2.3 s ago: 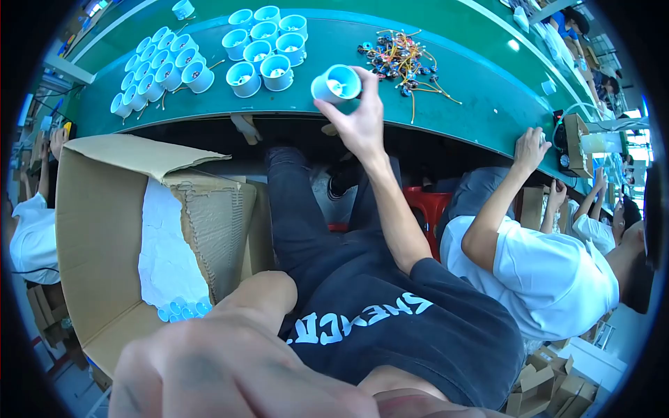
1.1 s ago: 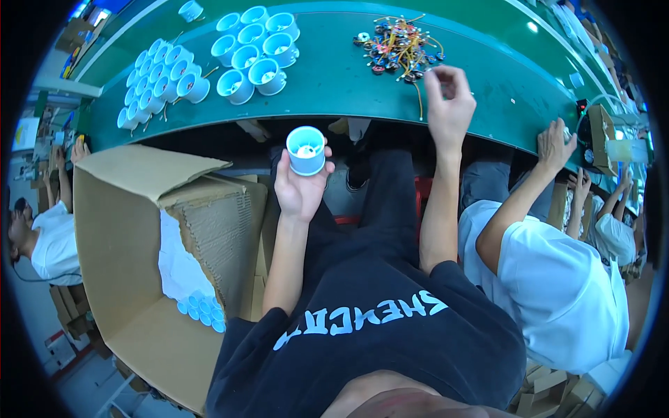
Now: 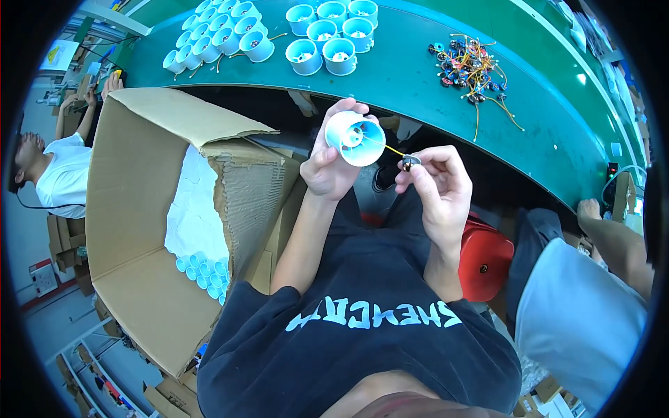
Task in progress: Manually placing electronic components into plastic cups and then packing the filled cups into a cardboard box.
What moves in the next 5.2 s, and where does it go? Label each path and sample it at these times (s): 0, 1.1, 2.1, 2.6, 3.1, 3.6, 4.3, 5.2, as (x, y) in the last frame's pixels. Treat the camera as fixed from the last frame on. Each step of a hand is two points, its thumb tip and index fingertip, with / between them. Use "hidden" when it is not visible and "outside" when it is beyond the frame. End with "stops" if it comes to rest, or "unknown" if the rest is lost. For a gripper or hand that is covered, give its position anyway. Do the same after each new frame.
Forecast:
light blue plastic cup: (355, 139) (363, 138) (357, 141) (350, 148) (356, 134) (349, 134) (356, 138) (375, 136)
small dark motor with orange wire: (409, 163) (403, 139) (398, 140) (391, 141) (383, 142) (372, 139) (384, 149) (382, 147)
left hand: (324, 151)/(351, 98) (349, 111)/(374, 97) (350, 108)/(386, 107) (339, 120)/(383, 128) (347, 112)/(371, 109) (344, 109)/(371, 108) (352, 111)/(382, 116) (358, 126)/(355, 114)
right hand: (412, 169)/(413, 158) (405, 149)/(414, 136) (398, 151)/(407, 138) (390, 162)/(397, 155) (390, 156)/(402, 140) (378, 152)/(385, 137) (386, 158)/(390, 147) (370, 159)/(385, 116)

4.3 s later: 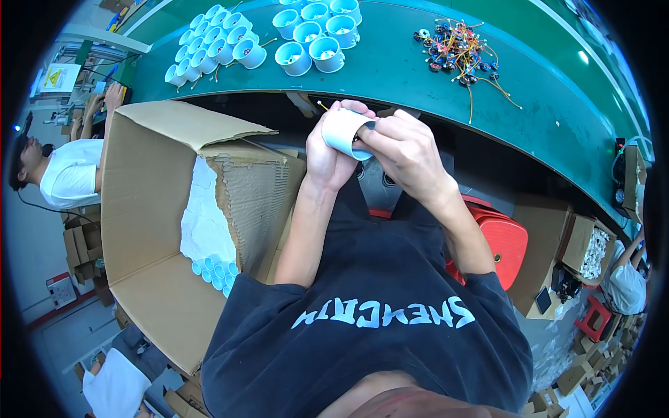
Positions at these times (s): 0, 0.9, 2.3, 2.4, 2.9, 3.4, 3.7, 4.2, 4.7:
light blue plastic cup: (348, 134) (367, 128) (249, 59) stops
light blue plastic cup: (326, 54) (326, 54) (334, 124) (332, 123) (349, 126) (365, 128) (369, 123) (354, 117) (352, 123)
small red motor with orange wire: hidden hidden hidden hidden (493, 57) (472, 55) (488, 51) (433, 119) hidden
left hand: (329, 105)/(356, 106) (333, 117)/(331, 107) (305, 111)/(338, 101) (303, 110)/(336, 101) (312, 116)/(347, 108) (338, 110)/(367, 108) (342, 110)/(369, 107) (314, 109)/(348, 97) (306, 117)/(340, 100)
right hand: (363, 146)/(363, 134) (350, 149)/(357, 105) (370, 121)/(381, 101) (429, 89)/(443, 76) (477, 57)/(485, 48) (470, 56)/(474, 47) (489, 59)/(492, 49) (431, 125)/(433, 102) unknown

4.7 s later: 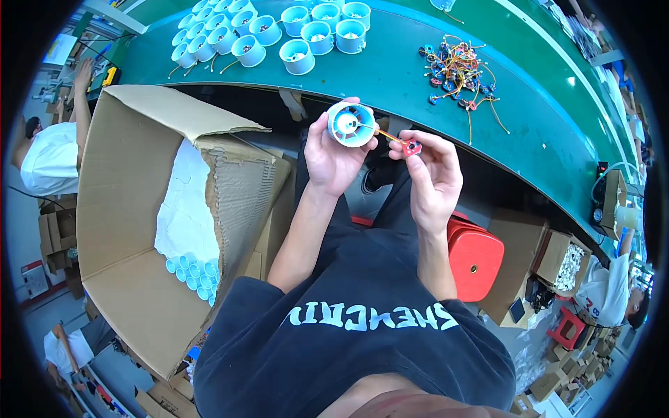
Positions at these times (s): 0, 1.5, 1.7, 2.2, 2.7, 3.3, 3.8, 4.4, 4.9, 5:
light blue plastic cup: (351, 124) (367, 134) (359, 135) (354, 128) (351, 127) (353, 129) (346, 126) (376, 138) (351, 125) (329, 103)
small red motor with orange wire: hidden (383, 140) (370, 137) (365, 131) (365, 130) (354, 127) (346, 126) (338, 116) (332, 107) (330, 106)
left hand: (319, 113)/(355, 100) (337, 112)/(377, 100) (341, 109)/(370, 101) (342, 108)/(359, 98) (341, 105)/(364, 99) (342, 110)/(366, 107) (336, 111)/(352, 93) (350, 110)/(358, 106) (347, 115)/(343, 110) (320, 97)/(318, 96)

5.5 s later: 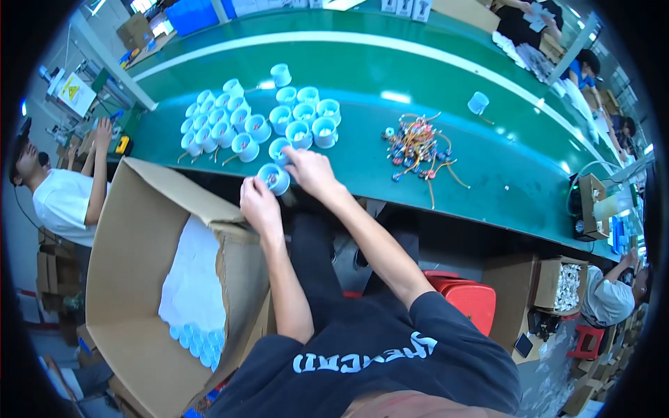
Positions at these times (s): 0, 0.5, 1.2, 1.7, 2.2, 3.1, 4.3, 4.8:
light blue plastic cup: (273, 179) (277, 145) stops
light blue plastic cup: (281, 150) (355, 175) (330, 207) (349, 198) (340, 196) (365, 195) (372, 221) (373, 221)
small red motor with orange wire: (272, 180) (277, 144) stops
small blue motor with orange wire: hidden hidden hidden (408, 179) (390, 180) (384, 196) hidden hidden
small blue motor with orange wire: hidden hidden hidden hidden (369, 179) hidden (363, 185) (357, 185)
left hand: (256, 176)/(257, 180) (250, 152)/(251, 154) (312, 201)/(339, 196) (332, 196)/(352, 188) (329, 195)/(344, 182) (358, 184)/(371, 176) (376, 223)/(380, 199) (379, 228)/(387, 204)
right hand: (289, 166)/(288, 155) (350, 195)/(356, 188) (394, 183)/(397, 176) (416, 182)/(412, 175) (394, 182)/(389, 176) (389, 195)/(384, 193) (403, 211)/(399, 216) (409, 210)/(402, 212)

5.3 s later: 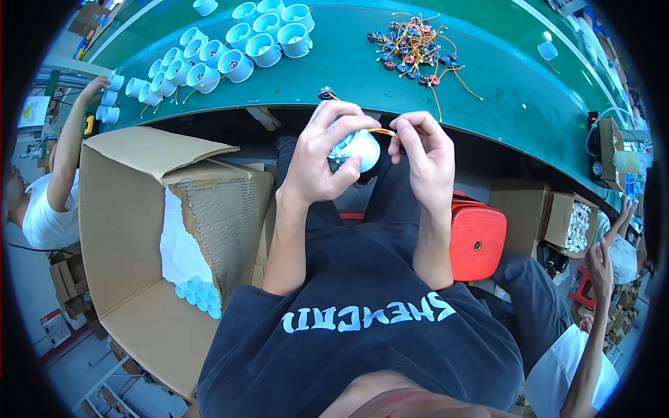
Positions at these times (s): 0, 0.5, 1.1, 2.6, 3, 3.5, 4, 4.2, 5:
light blue plastic cup: (354, 149) (342, 147) (368, 59) (332, 125) (339, 131) (337, 131) (331, 117) (328, 105) (306, 116)
small blue motor with orange wire: hidden (379, 165) (406, 130) hidden (373, 147) (365, 139) (359, 124) (347, 104) (313, 116)
small blue motor with orange wire: (325, 93) (355, 58) (375, 36) (351, 45) stops
left hand: (360, 159)/(369, 122) (360, 136)/(357, 126) (367, 35)/(369, 33) (286, 111)/(325, 80) (297, 111)/(311, 110) (280, 100)/(305, 98) (296, 101)/(315, 84) (306, 91)/(332, 80) (282, 94)/(313, 89)
right hand: (400, 124)/(392, 124) (378, 134)/(376, 131) (411, 111)/(405, 105) (346, 136)/(351, 134) (348, 140)/(349, 130) (350, 144)/(352, 128) (354, 135)/(352, 117) (349, 115)/(353, 99) (320, 127)/(327, 113)

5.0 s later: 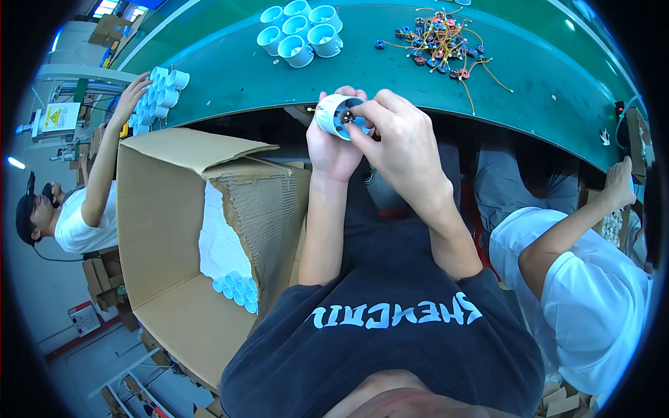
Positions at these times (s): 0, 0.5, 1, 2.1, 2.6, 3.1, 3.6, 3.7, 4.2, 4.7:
light blue plastic cup: (341, 116) (342, 113) (327, 125) (316, 140) (315, 140) (323, 137) (313, 98) (296, 91) (217, 64) (217, 64)
small blue motor with orange wire: (346, 116) (353, 112) hidden (309, 147) (311, 128) (313, 113) (314, 100) (298, 93) (213, 63) (213, 63)
small blue motor with orange wire: (379, 44) (379, 44) (379, 44) (379, 44) (379, 44) (379, 44) (379, 44) (379, 44) (383, 42) (435, 68)
left hand: (317, 96)/(345, 91) (315, 92)/(351, 93) (295, 98)/(340, 103) (301, 111)/(327, 114) (292, 108)/(326, 116) (295, 110)/(309, 118) (310, 97)/(306, 104) (293, 90)/(291, 98) (216, 69)/(212, 80) (343, 47)/(309, 27)
right hand: (353, 126)/(358, 113) (358, 125)/(362, 110) (353, 143)/(352, 131) (327, 151)/(329, 136) (333, 151)/(336, 139) (336, 153)/(356, 99) (320, 116)/(319, 71) (314, 105)/(314, 62) (366, 40)/(380, 34) (447, 60)/(437, 49)

